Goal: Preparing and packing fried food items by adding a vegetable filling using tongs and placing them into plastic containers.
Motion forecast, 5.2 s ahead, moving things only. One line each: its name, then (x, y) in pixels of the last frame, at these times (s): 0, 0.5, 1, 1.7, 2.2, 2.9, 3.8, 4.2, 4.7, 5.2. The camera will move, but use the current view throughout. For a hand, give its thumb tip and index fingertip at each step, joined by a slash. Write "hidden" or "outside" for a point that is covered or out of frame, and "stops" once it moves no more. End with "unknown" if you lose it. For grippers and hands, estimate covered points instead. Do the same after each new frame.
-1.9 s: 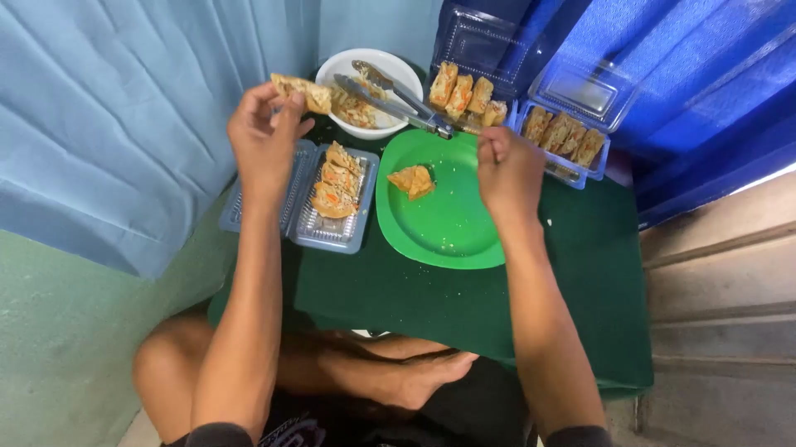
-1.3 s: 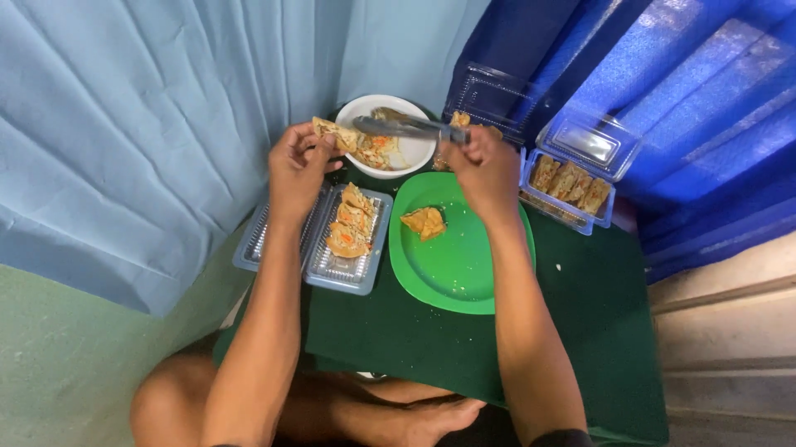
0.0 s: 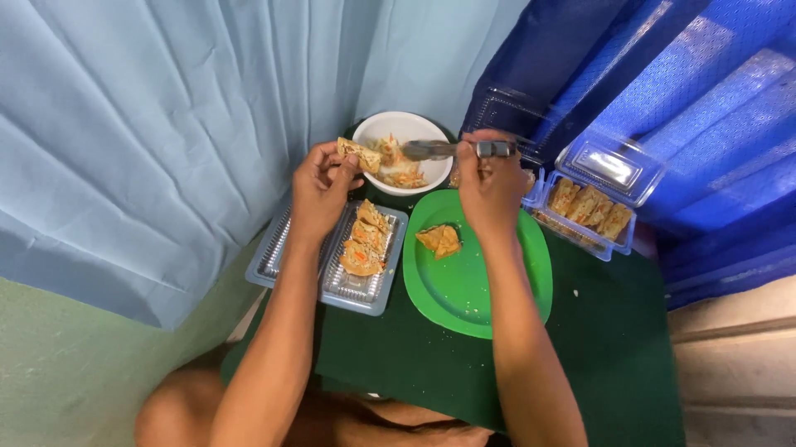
metal tongs: (458, 149) (436, 145) (463, 123) (457, 126) (462, 132) (489, 124) (480, 122) (476, 122) (467, 128) (484, 115)
right hand: (468, 143)/(472, 139) (434, 140)/(444, 133) (466, 120)/(477, 108) (461, 117)/(469, 105) (466, 125)/(474, 115) (493, 114)/(503, 105) (484, 118)/(497, 103) (479, 121)/(485, 106) (470, 125)/(474, 110) (485, 113)/(496, 95)

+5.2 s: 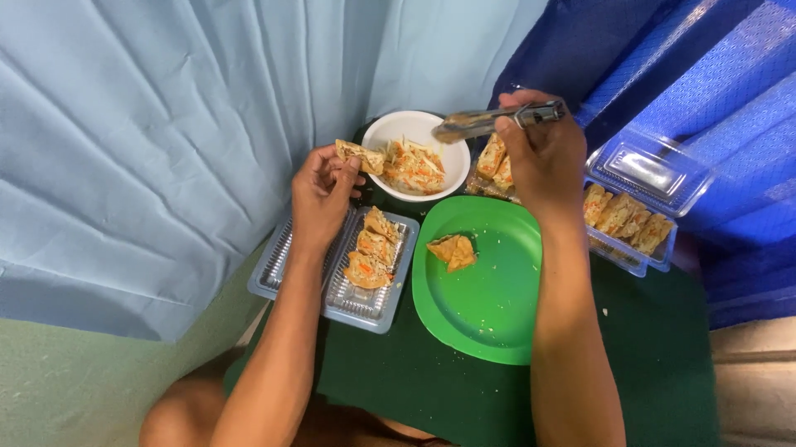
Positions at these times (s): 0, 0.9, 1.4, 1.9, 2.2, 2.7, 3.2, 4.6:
metal tongs: (498, 120) (476, 134) (495, 117) (487, 137) (496, 124) (445, 136) (442, 140) (478, 134)
left hand: (356, 160)/(349, 149) (355, 160)/(348, 150) (354, 161)/(347, 150) (353, 161)/(346, 151) (353, 162)/(346, 150) (355, 168)/(349, 150) (368, 181)/(356, 148) (363, 175)/(358, 153)
right hand: (498, 119)/(511, 98) (472, 132)/(487, 112) (496, 112)/(519, 95) (488, 132)/(499, 118) (516, 115)/(522, 98) (458, 130)/(467, 109) (449, 135)/(461, 108) (484, 133)/(496, 113)

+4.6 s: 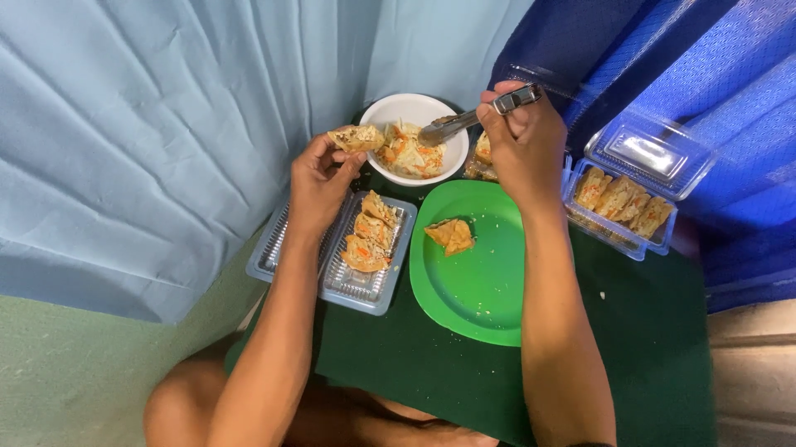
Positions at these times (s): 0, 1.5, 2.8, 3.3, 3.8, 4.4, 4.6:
metal tongs: (479, 114) (481, 104) (497, 105) (449, 110) (469, 116) (480, 116) (489, 105)
right hand: (485, 113)/(498, 93) (512, 93)/(524, 70) (523, 95)/(532, 77) (469, 109)/(484, 74) (481, 102)/(496, 91) (492, 102)/(503, 92) (521, 89)/(528, 77)

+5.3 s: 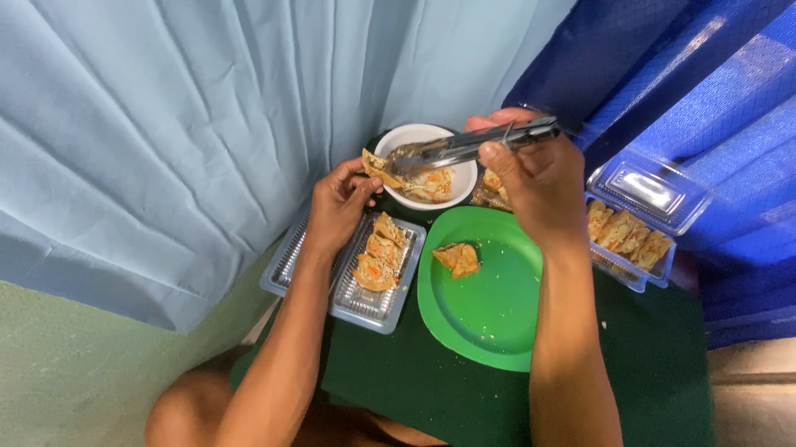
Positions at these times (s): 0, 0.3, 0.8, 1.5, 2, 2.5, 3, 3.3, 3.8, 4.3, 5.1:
metal tongs: (469, 145) (492, 138) (465, 149) (479, 139) (465, 146) (492, 145) (490, 151) (484, 140) (492, 133) (480, 146) (473, 143)
left hand: (376, 182)/(372, 162) (378, 176)/(372, 159) (379, 175)/(371, 156) stops
right hand: (482, 142)/(492, 118) (505, 130)/(519, 113) (473, 141)/(485, 129) (509, 128)/(515, 113) (478, 143)/(488, 121) (492, 148)/(504, 126) (492, 150)/(500, 130) (509, 133)/(515, 114) (510, 127)/(522, 109) (486, 141)/(495, 126) (496, 140)/(504, 118)

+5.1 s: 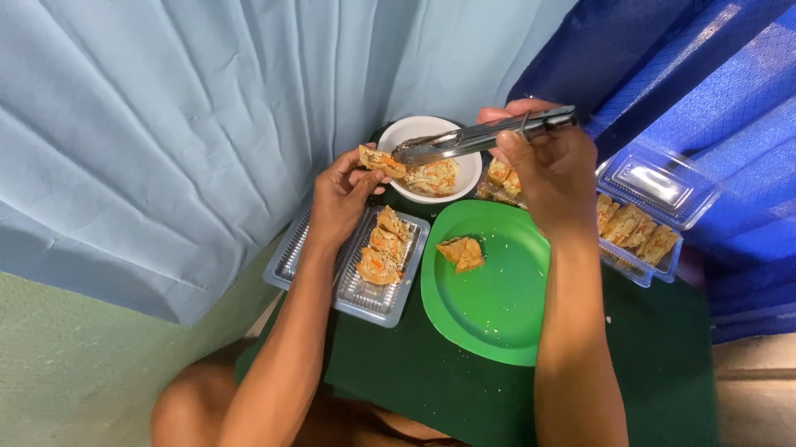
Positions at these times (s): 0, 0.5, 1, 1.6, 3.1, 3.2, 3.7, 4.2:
metal tongs: (480, 135) (488, 129) (487, 143) (512, 130) (494, 123) (480, 126) (469, 132) (490, 124)
left hand: (381, 173)/(373, 145) (380, 172)/(370, 143) (371, 166)/(371, 145) (367, 159)/(374, 151) (375, 165)/(381, 156) (375, 164)/(382, 159) (372, 163)/(380, 147) (372, 162)/(379, 147)
right hand: (504, 133)/(512, 111) (510, 124)/(520, 102) (485, 143)/(496, 124) (525, 130)/(537, 113) (518, 125)/(536, 98) (501, 130)/(516, 99) (486, 130)/(498, 106) (512, 117)/(523, 96)

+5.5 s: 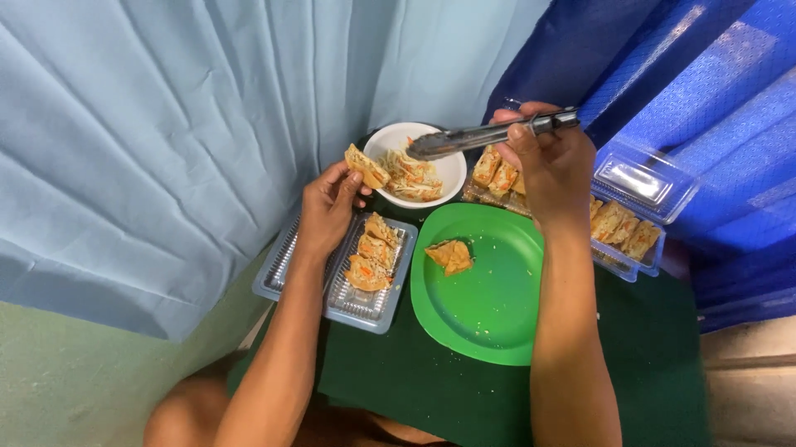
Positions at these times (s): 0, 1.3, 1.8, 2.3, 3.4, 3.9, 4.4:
metal tongs: (490, 134) (453, 138) (458, 136) (459, 134) (451, 168) (457, 170) (458, 171)
left hand: (356, 175)/(362, 162) (359, 173)/(363, 158) (364, 172)/(365, 159) (370, 176)/(371, 162) (364, 180)/(360, 161) (373, 179)/(370, 160) (375, 180)/(373, 164)
right hand: (517, 124)/(522, 111) (476, 131)/(484, 111) (477, 129)/(489, 111) (474, 133)/(488, 109) (486, 154)/(488, 170) (502, 158)/(501, 180) (509, 163)/(507, 178)

